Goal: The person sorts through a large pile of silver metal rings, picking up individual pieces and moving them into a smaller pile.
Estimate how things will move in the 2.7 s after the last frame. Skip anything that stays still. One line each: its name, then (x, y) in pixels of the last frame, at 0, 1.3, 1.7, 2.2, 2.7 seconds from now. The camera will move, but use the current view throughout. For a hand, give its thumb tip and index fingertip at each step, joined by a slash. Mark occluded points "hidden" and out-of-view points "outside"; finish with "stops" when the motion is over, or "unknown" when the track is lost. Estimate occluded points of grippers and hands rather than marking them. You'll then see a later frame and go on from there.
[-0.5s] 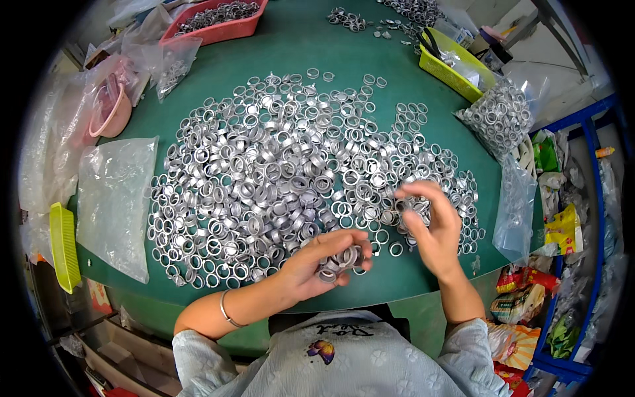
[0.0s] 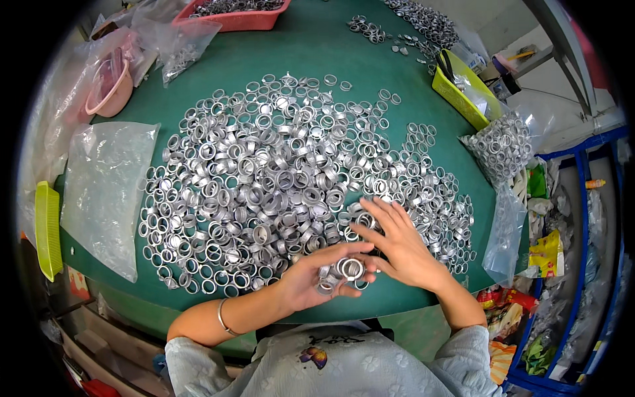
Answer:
handful of silver metal rings: (342, 273) (345, 283) stops
silver metal ring: hidden (405, 171) (428, 187) (396, 170) hidden
left hand: (341, 244)/(371, 246) (356, 270)/(378, 267) (356, 272)/(379, 269) (358, 273)/(379, 268) (360, 282)/(375, 273)
right hand: (369, 253)/(361, 226) (412, 174)/(411, 166) (438, 188)/(423, 182) (405, 177)/(408, 172) (397, 148)/(382, 137)

